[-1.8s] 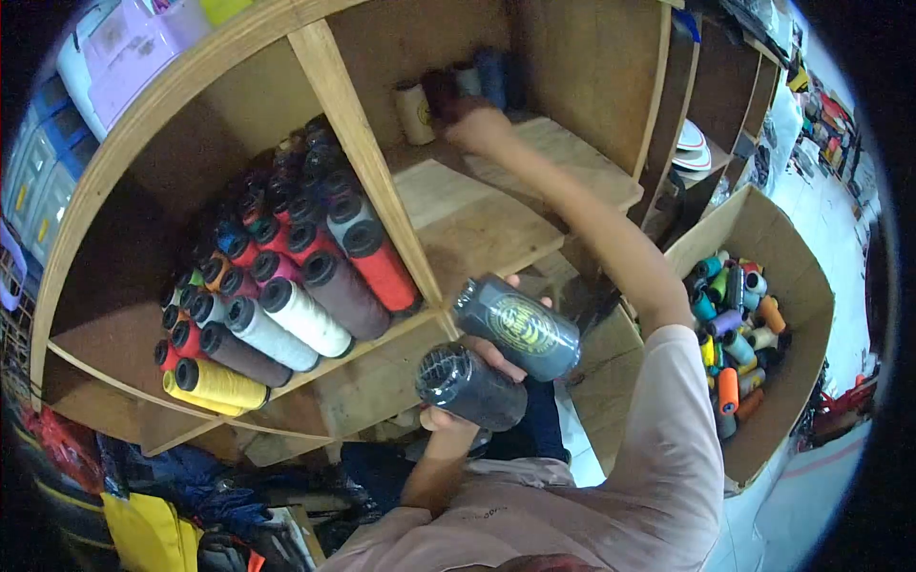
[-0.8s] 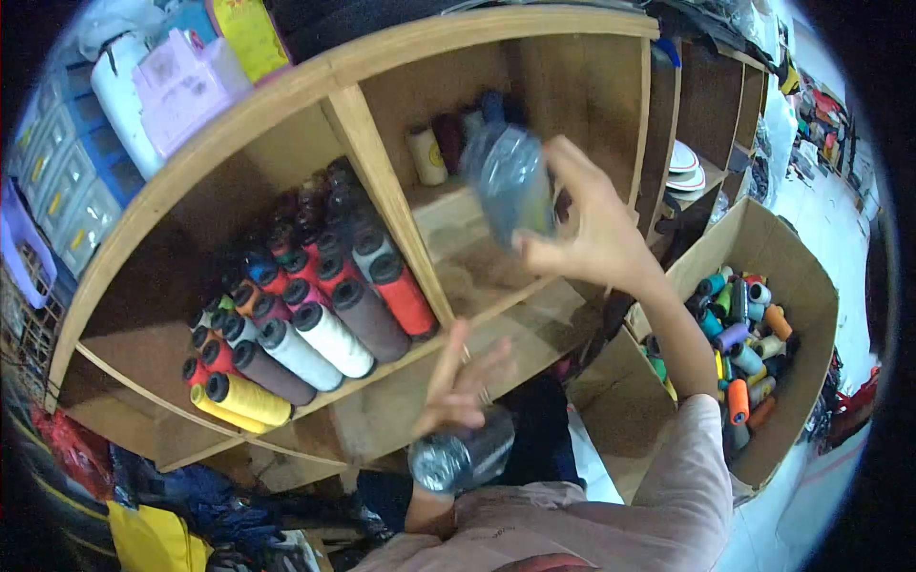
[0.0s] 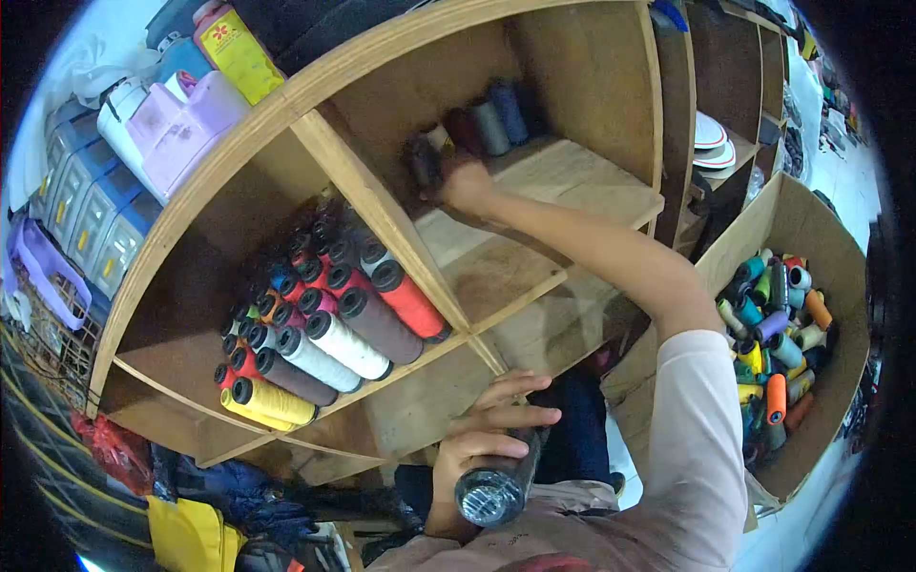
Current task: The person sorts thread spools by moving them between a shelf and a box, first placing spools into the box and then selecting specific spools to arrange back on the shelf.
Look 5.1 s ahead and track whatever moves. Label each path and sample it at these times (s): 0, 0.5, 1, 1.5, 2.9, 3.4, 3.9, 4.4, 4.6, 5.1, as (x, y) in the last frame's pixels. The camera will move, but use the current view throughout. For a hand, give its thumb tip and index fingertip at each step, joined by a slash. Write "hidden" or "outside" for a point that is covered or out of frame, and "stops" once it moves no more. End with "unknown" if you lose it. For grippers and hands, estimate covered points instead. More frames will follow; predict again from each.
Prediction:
black plastic-wrapped thread spool with yellow label: (499, 473) (502, 454) (509, 441) (459, 439) (415, 189) (406, 185) (407, 188) (401, 181) (409, 177) (560, 216)
left hand: (514, 481)/(524, 451) (512, 455)/(528, 430) (525, 426)/(526, 408) (500, 476)/(450, 394) (388, 429)/(393, 406) (439, 431)/(440, 410) (454, 428)/(461, 409) (456, 436)/(463, 417) (463, 444)/(471, 421) (565, 421)/(566, 388)
right hand: (422, 195)/(445, 167) (434, 195)/(434, 188) (435, 195)/(435, 191) (497, 361)/(466, 323) (414, 219)/(424, 199) (427, 217)/(430, 183) (425, 216)/(426, 182) (415, 216)/(421, 179) (417, 222)/(430, 189) (562, 287)/(583, 216)

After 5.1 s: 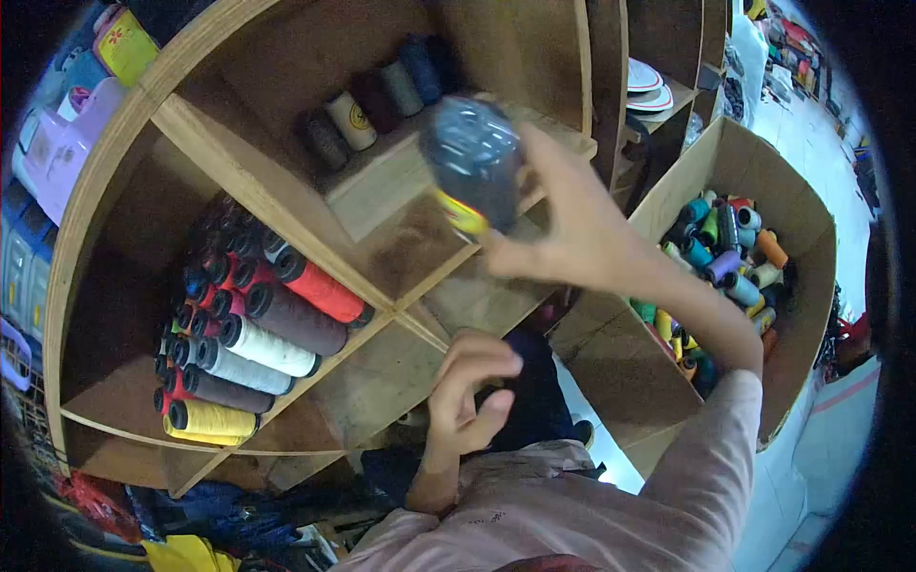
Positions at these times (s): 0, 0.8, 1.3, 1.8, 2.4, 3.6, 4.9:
black plastic-wrapped thread spool with yellow label: (474, 167) (670, 279) hidden hidden hidden (661, 283) (652, 286)
left hand: (513, 396)/(508, 360) (671, 299)/(657, 254) unknown
right hand: (485, 248)/(502, 164) (619, 165)/(609, 148) (311, 114)/(293, 99) (303, 112)/(289, 91) (299, 126)/(295, 98) (515, 135)/(486, 89) (702, 322)/(705, 311)

